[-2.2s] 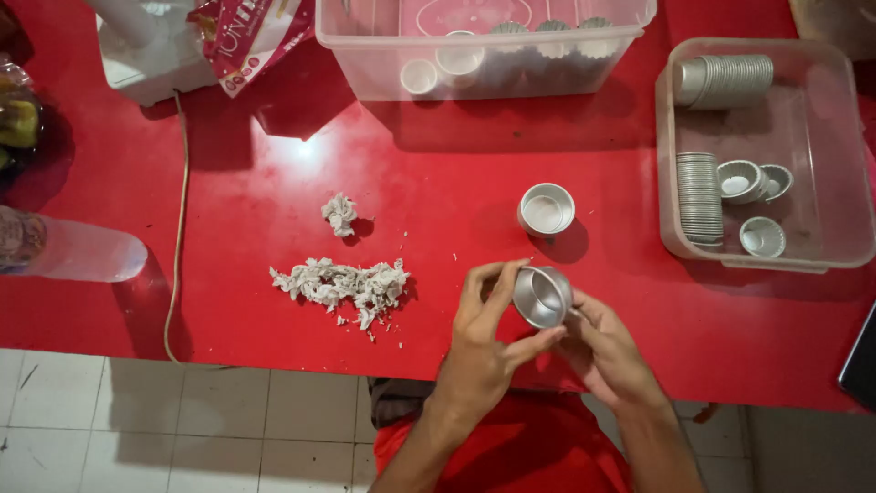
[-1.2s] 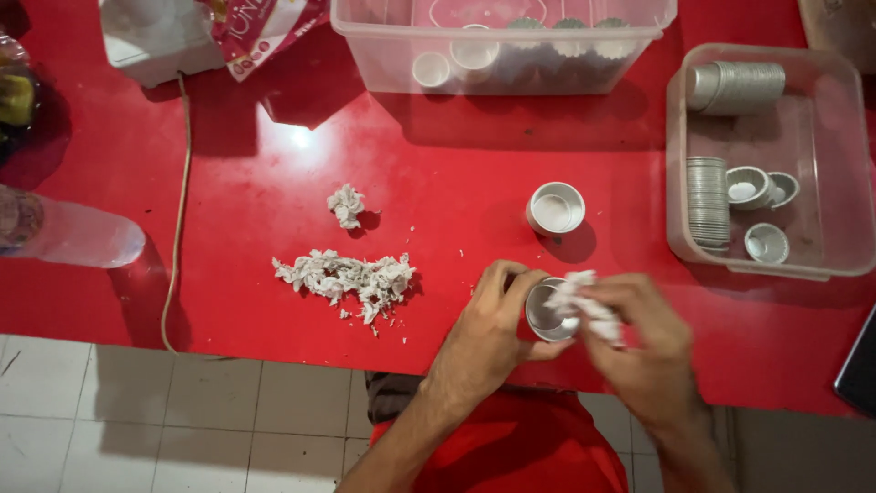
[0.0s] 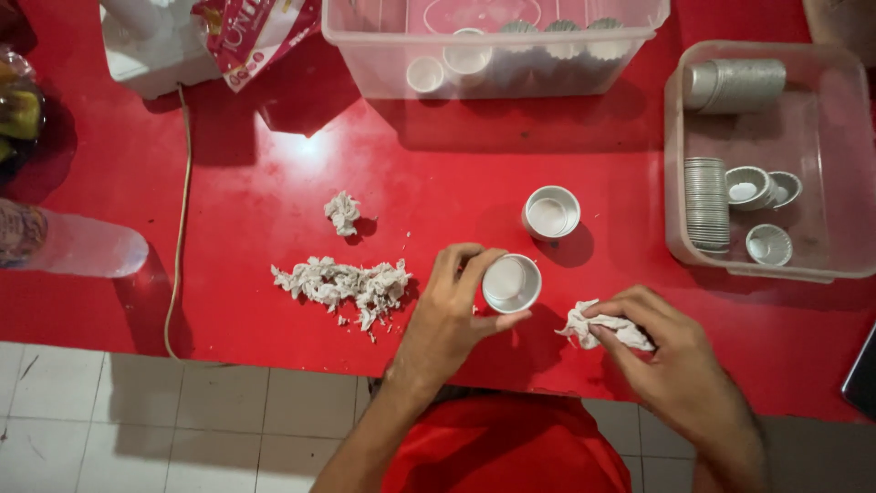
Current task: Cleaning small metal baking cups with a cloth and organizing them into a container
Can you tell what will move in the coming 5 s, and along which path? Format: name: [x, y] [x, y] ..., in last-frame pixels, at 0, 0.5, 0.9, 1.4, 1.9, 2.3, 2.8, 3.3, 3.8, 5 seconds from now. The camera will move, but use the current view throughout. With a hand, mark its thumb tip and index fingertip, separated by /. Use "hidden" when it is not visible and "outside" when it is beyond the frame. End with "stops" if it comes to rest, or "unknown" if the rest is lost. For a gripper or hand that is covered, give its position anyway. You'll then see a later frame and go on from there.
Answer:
smooth round metal baking cup: [511, 283] [497, 217] [465, 27] [462, 26] [469, 40] stops
smooth round metal baking cup: [552, 211] [552, 211] [552, 211] [552, 211] [552, 211] [552, 211] [552, 211] [564, 212] [568, 226] hidden
crumpled white wiping tissue: [605, 327] [587, 305] [578, 295] [579, 285] [587, 287] [596, 288] [597, 287] [592, 302] [581, 262] [575, 260]
left hand: [528, 311]/[502, 253] [514, 251]/[486, 166] [483, 63]/outside [453, 48]/[465, 4] [443, 49]/[476, 24] outside [559, 238]/[547, 180] [558, 238]/[553, 192] [577, 252]/[557, 205] [546, 256]/[555, 215]
right hand: [594, 329]/[586, 315] [579, 305]/[574, 301] [571, 296]/[566, 289] [573, 286]/[567, 278] [581, 288]/[576, 280] [592, 289]/[587, 281] [595, 286]/[588, 278] [588, 300]/[582, 292] [574, 262]/[578, 206] [561, 262]/[553, 230]

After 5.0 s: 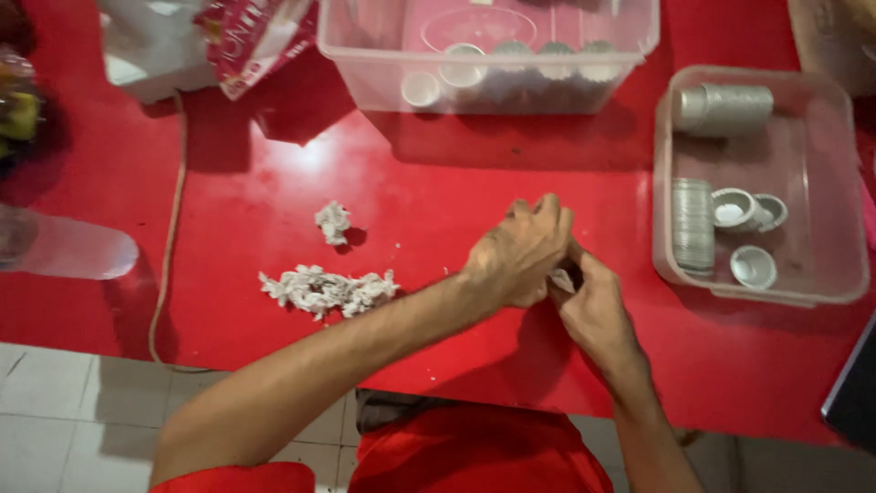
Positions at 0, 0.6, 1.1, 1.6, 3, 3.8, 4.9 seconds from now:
smooth round metal baking cup: hidden hidden [552, 244] [485, 281] [532, 344] [536, 360] [513, 367]
crumpled white wiping tissue: [561, 281] [555, 281] [560, 275] [586, 308] [559, 346] [552, 369] [533, 372]
left hand: [534, 275]/[543, 235] [532, 280]/[544, 236] [540, 277]/[544, 219] [487, 317]/[490, 256] [546, 376]/[537, 316] [515, 343]/[527, 353] [498, 337]/[512, 368]
right hand: [548, 282]/[541, 250] [540, 280]/[544, 242] [534, 270]/[540, 234] [570, 304]/[572, 283] [545, 348]/[540, 323] [548, 367]/[532, 348] [522, 383]/[504, 367]

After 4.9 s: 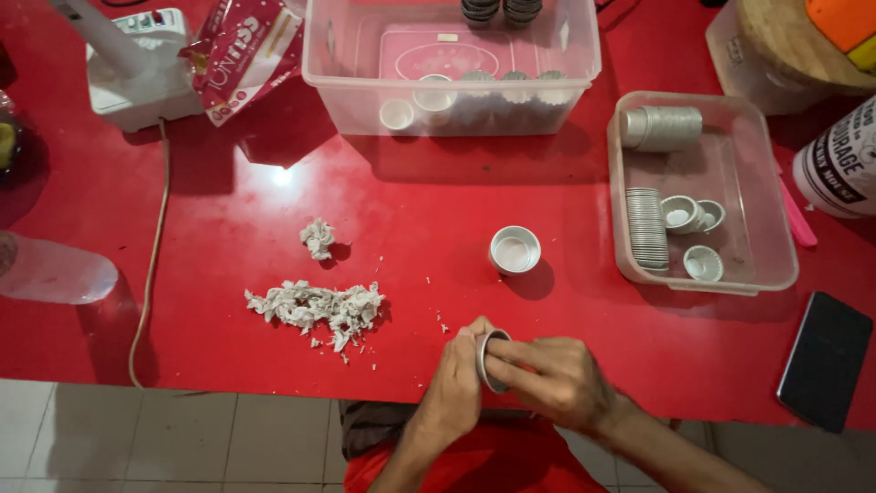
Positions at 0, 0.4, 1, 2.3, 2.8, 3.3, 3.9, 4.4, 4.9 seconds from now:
smooth round metal baking cup: [494, 360] [490, 355] [465, 335] [486, 353] [469, 337] [466, 322] [481, 343] [467, 334] [472, 330]
crumpled white wiping tissue: [514, 367] [508, 369] [535, 346] [548, 322] [541, 321] [510, 356] [504, 343] [488, 349] [504, 344]
left hand: [479, 333]/[493, 361] [470, 329]/[492, 346] [428, 307]/[474, 319] [452, 331]/[491, 335] [426, 321]/[475, 315] [422, 321]/[466, 300] [458, 334]/[491, 315] [436, 322]/[478, 316] [451, 322]/[478, 309]
right hand: [504, 372]/[486, 359] [512, 380]/[502, 365] [524, 352]/[517, 334] [526, 328]/[532, 311] [521, 327]/[529, 310] [495, 355]/[518, 364] [498, 350]/[485, 334] [501, 348]/[474, 323] [498, 353]/[498, 364]

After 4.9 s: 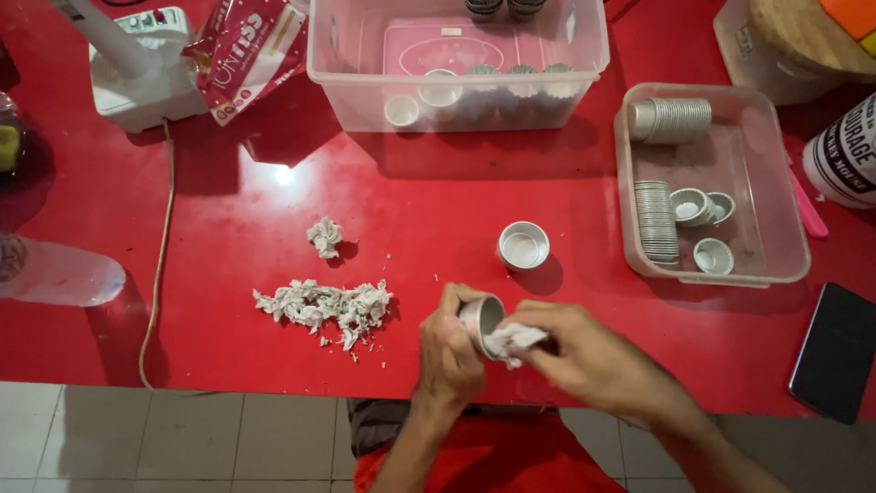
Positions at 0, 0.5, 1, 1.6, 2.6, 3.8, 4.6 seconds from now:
smooth round metal baking cup: [482, 326] [504, 304] [507, 325] [506, 295] [523, 301] [520, 308] [527, 332]
crumpled white wiping tissue: [515, 340] [556, 308] [542, 310] [518, 333] [544, 321] [511, 345] [572, 337]
left hand: [460, 318]/[487, 305] [506, 327]/[479, 268] [530, 354]/[498, 309] [509, 324]/[516, 299] [528, 316]/[541, 313] [494, 320]/[535, 311] [498, 327]/[522, 360]
right hand: [509, 349]/[508, 360] [542, 310]/[540, 304] [535, 323]/[522, 300] [533, 338]/[513, 311] [544, 313]/[527, 297] [542, 364]/[522, 348] [568, 338]/[575, 338]

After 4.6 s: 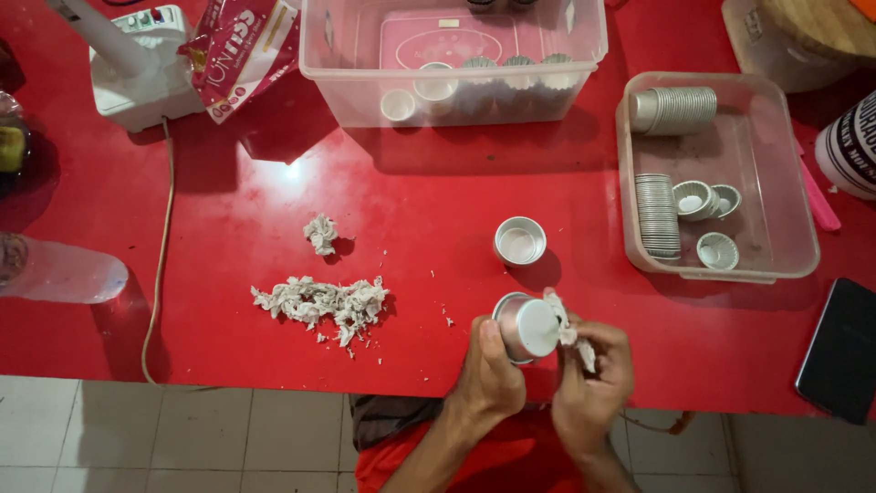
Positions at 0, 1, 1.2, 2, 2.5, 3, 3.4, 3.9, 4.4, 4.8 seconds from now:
smooth round metal baking cup: [526, 327] [510, 314] [514, 305] [515, 308] [513, 331] [513, 328] [534, 341] [489, 303] [508, 301] [511, 287]
crumpled white wiping tissue: [571, 333] [597, 303] [527, 348] [502, 351] [543, 316] [564, 327] [552, 337] [550, 343] [556, 285] [560, 300]
left hand: [496, 323]/[520, 355] [470, 305]/[492, 327] [485, 297]/[504, 336] [485, 314]/[495, 343] [501, 321]/[521, 319] [494, 317]/[519, 334] [524, 323]/[541, 332] [469, 307]/[471, 341] [492, 322]/[514, 279] [524, 313]/[495, 258]
right hand: [567, 334]/[574, 334] [586, 292]/[580, 274] [547, 352]/[521, 330] [532, 366]/[499, 346] [532, 313]/[512, 296] [545, 320]/[530, 301] [545, 334]/[527, 317] [531, 345]/[530, 347] [545, 299]/[549, 273] [542, 310]/[544, 294]

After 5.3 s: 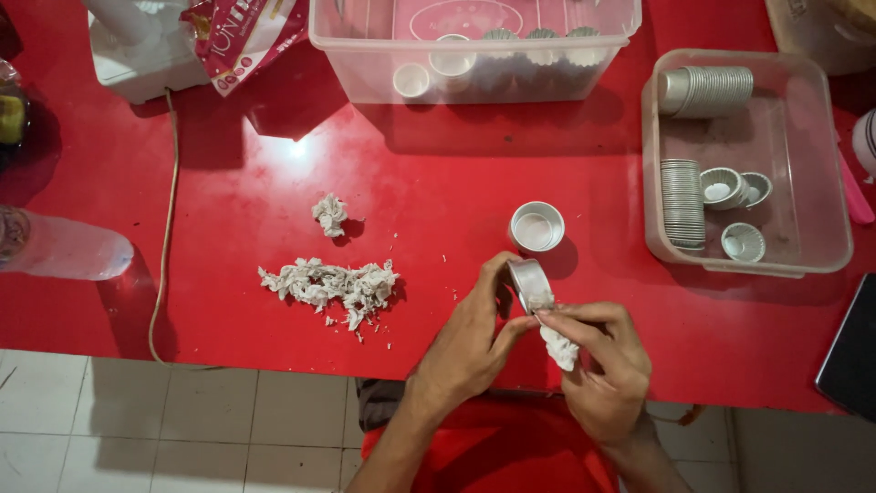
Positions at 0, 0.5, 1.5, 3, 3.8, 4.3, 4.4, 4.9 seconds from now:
smooth round metal baking cup: [530, 286] [516, 297] [506, 285] [561, 322] [524, 318] [517, 308] [509, 310] [498, 287]
crumpled white wiping tissue: [556, 340] [548, 307] [532, 312] [548, 288] [556, 334] [528, 327] [539, 324] [574, 302]
left hand: [537, 314]/[519, 261] [533, 330]/[519, 266] [498, 305]/[519, 279] [541, 353]/[530, 277] [525, 345]/[514, 287] [514, 330]/[508, 283] [512, 338]/[499, 287] [512, 317]/[492, 258]
right hand: [549, 328]/[546, 312] [554, 305]/[531, 283] [538, 321]/[524, 307] [572, 310]/[546, 284] [544, 326]/[538, 303] [539, 331]/[515, 329] [533, 329]/[510, 330] [560, 312]/[549, 294]

